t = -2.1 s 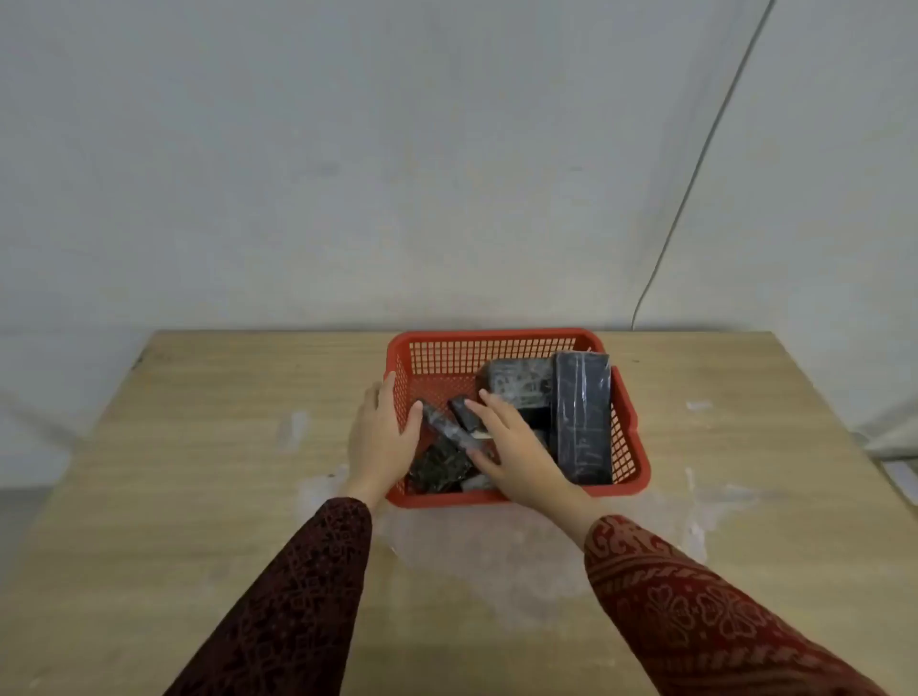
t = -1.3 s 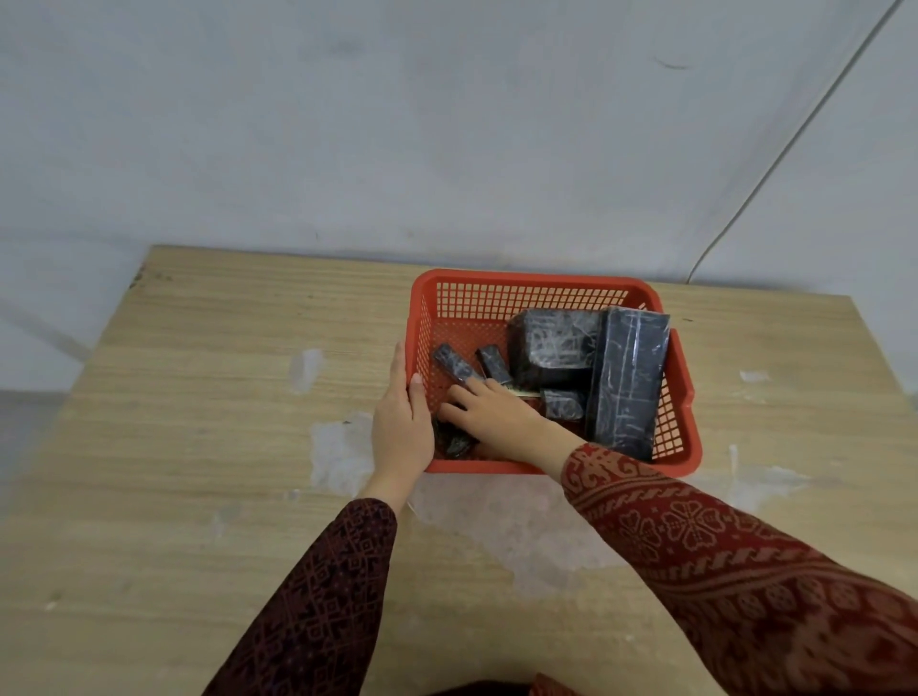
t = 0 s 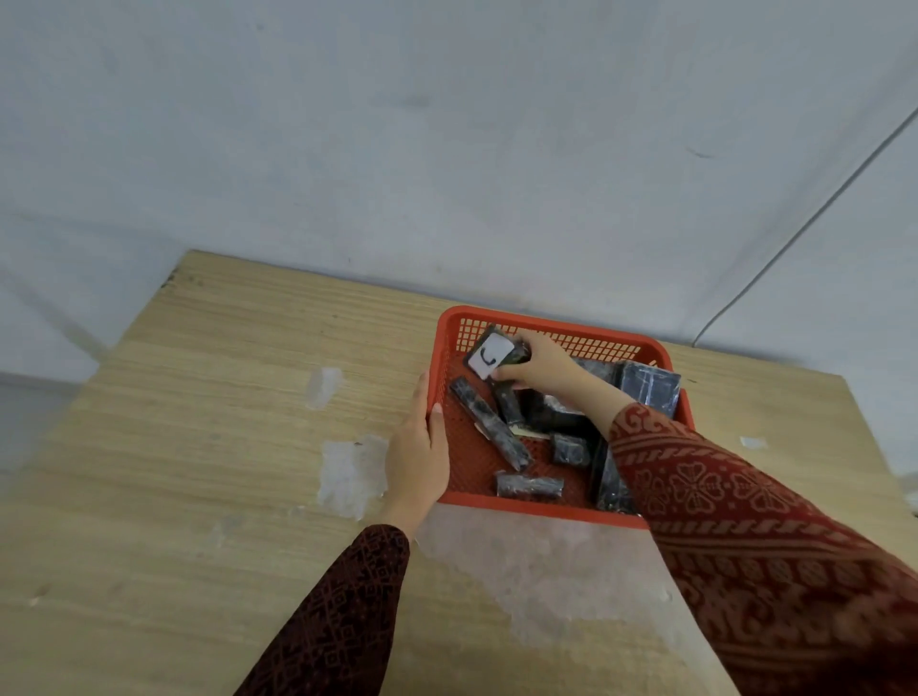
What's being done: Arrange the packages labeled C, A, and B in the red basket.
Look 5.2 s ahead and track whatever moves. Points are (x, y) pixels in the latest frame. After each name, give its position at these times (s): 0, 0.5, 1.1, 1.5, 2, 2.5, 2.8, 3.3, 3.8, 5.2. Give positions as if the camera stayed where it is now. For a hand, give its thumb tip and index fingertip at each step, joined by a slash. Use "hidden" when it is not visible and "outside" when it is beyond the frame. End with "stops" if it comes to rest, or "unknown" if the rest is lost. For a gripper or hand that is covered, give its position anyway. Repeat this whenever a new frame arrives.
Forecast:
small dark package labeled C: (495, 353) (482, 354) (475, 364) stops
small short package labeled A: (508, 403) hidden hidden hidden (517, 395) (484, 392) (482, 393) (527, 471) (521, 458) (467, 394)
right hand: (492, 376)/(501, 358) (483, 365)/(504, 356) (479, 369)/(501, 357) (514, 406)/(502, 379) (525, 387)/(504, 368) (493, 390)/(490, 382) (493, 387)/(488, 383) (507, 400)/(495, 390) (530, 456)/(527, 440) (485, 425)/(488, 401)

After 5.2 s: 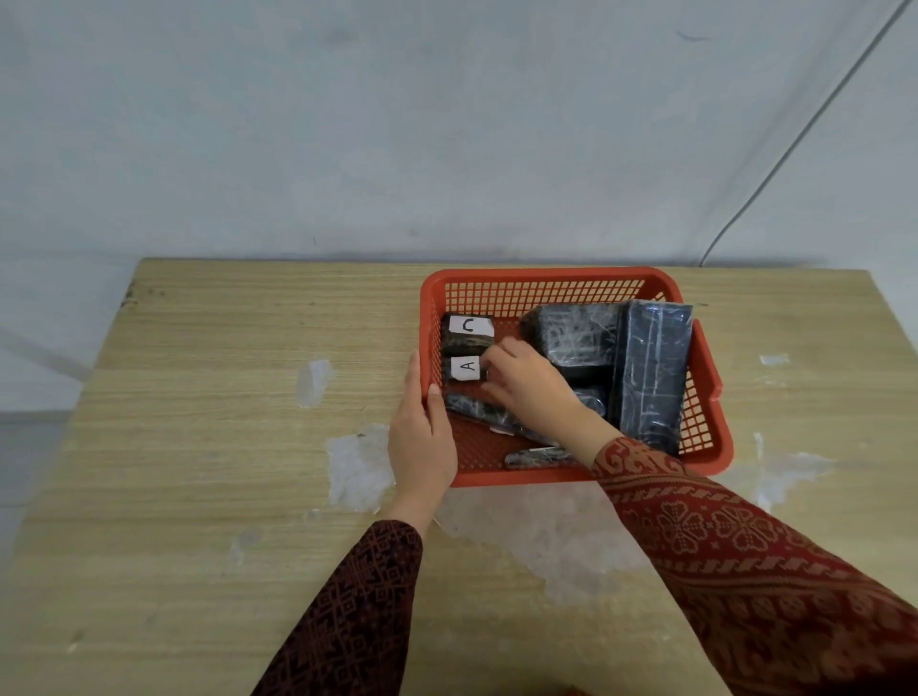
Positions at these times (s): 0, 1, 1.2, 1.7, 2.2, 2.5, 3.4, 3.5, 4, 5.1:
long thin package labeled B: (492, 416) (532, 393) (520, 405) (502, 435) (513, 446) stops
small thin package labeled A: (539, 458) (539, 458) (539, 458) (539, 458) (539, 458) (538, 457) (549, 430) (549, 412) (484, 399) (481, 387)
right hand: (488, 394)/(488, 368) (526, 412)/(533, 399) (519, 423)/(527, 398) (515, 445)/(508, 417) (560, 447)/(578, 434) (552, 457)/(579, 450) (572, 426)/(559, 422) (560, 402)/(558, 403) (476, 389)/(455, 376) (558, 405)/(561, 381)

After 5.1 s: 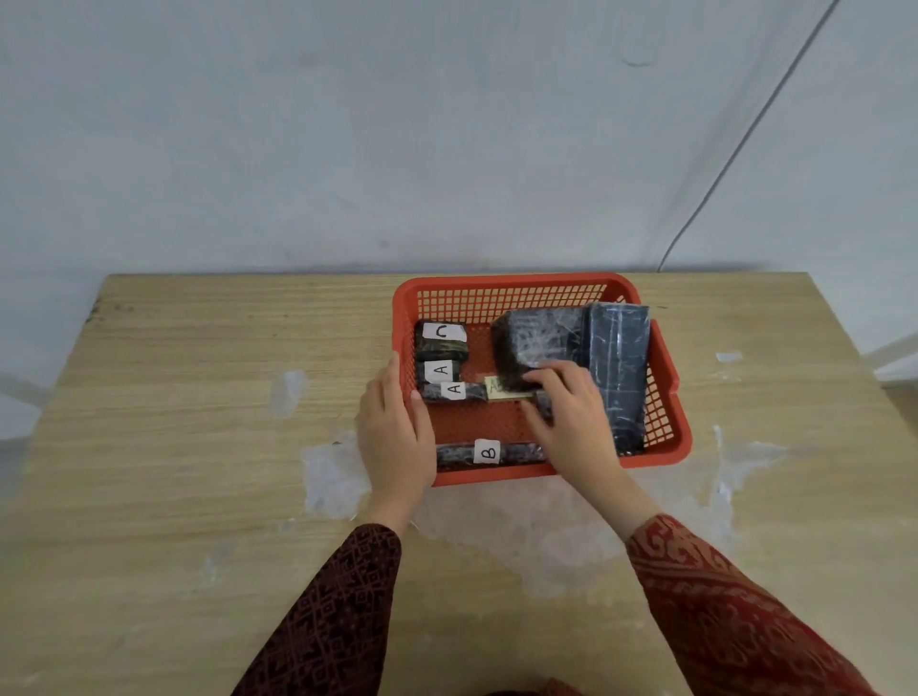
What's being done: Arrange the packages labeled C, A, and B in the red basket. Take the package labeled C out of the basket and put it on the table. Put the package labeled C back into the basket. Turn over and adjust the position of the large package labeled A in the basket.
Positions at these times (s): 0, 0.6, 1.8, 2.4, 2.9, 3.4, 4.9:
flat rectangular package labeled C: (542, 402) (542, 402) (542, 402) (558, 404) (562, 394) (527, 401) (443, 424)
long flat black package labeled A: (618, 373) (626, 379) (646, 548) (627, 551) stops
left hand: (412, 393)/(394, 359) (604, 415)/(588, 400) (606, 532)/(600, 521) (474, 440)/(462, 423) (460, 450)/(454, 464) (458, 450)/(453, 464) (536, 375)/(516, 339)
right hand: (528, 404)/(529, 381) (612, 360)/(636, 303) (689, 545)/(687, 510) (579, 422)/(566, 391) (572, 406)/(564, 387) (523, 418)/(517, 376) (571, 391)/(604, 336)

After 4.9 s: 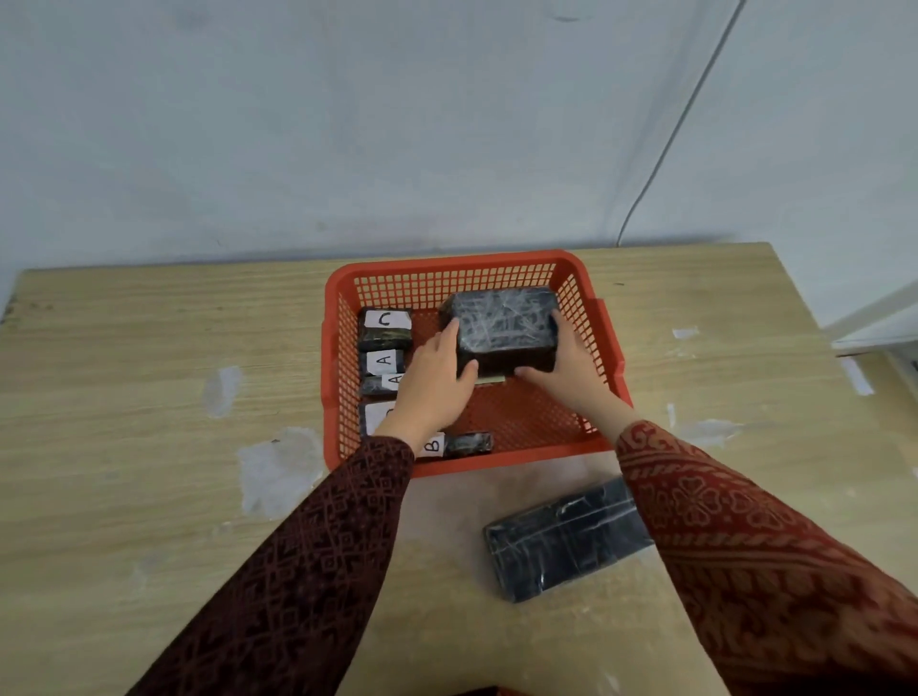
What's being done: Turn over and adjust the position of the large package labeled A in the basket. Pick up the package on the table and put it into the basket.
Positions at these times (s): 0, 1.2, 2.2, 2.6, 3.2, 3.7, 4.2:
large thick package labeled A: (501, 329) (546, 409) (494, 329) (498, 317) stops
long flat black package labeled A: (571, 538) (571, 538) (571, 538) (571, 538) (571, 538) (573, 533) (575, 458)
left hand: (477, 361)/(459, 324) (538, 370)/(524, 320) (472, 326)/(431, 310) (492, 337)/(440, 292) (500, 412)/(503, 394) (563, 596)/(537, 542) (529, 448)/(500, 462)
right hand: (518, 376)/(553, 318) (553, 371)/(528, 328) (532, 350)/(555, 335) (535, 361)/(545, 315) (633, 460)/(614, 447) (629, 559)/(598, 505) (649, 451)/(637, 417)

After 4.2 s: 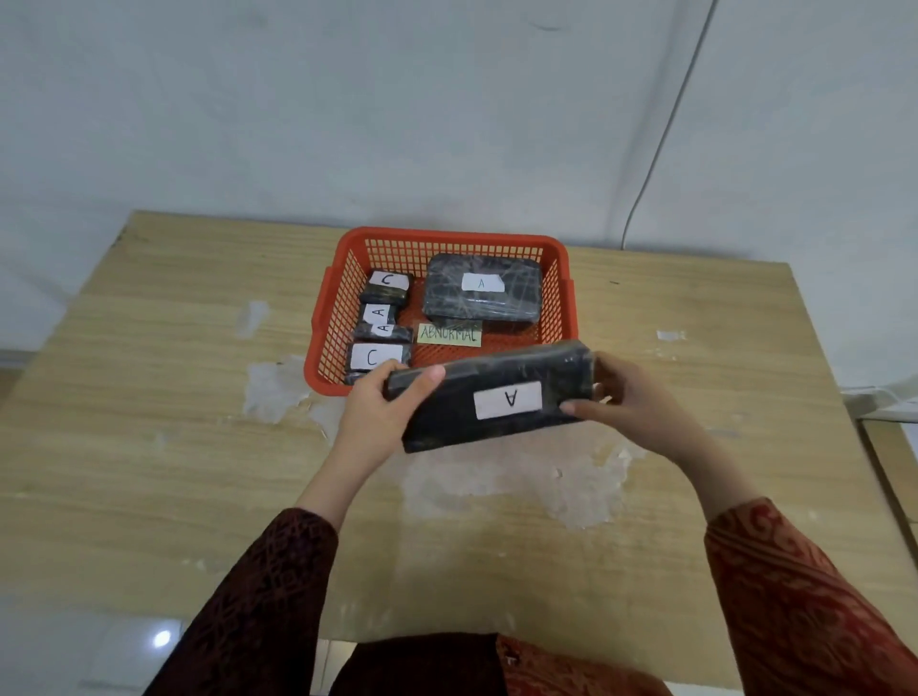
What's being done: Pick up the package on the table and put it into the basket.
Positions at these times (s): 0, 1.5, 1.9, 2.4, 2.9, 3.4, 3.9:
long flat black package labeled A: (493, 396) (478, 329) (477, 337) (472, 356) stops
left hand: (439, 367)/(428, 386) (424, 317)/(404, 309) (424, 338)/(406, 331) (436, 350)/(423, 362) (441, 361)/(420, 336) (439, 368)/(420, 338) (438, 369)/(416, 339)
right hand: (557, 399)/(558, 374) (537, 326)/(549, 304) (537, 326)/(559, 318) (506, 357)/(535, 339) (518, 379)/(531, 343) (514, 375)/(527, 346) (484, 366)/(521, 349)

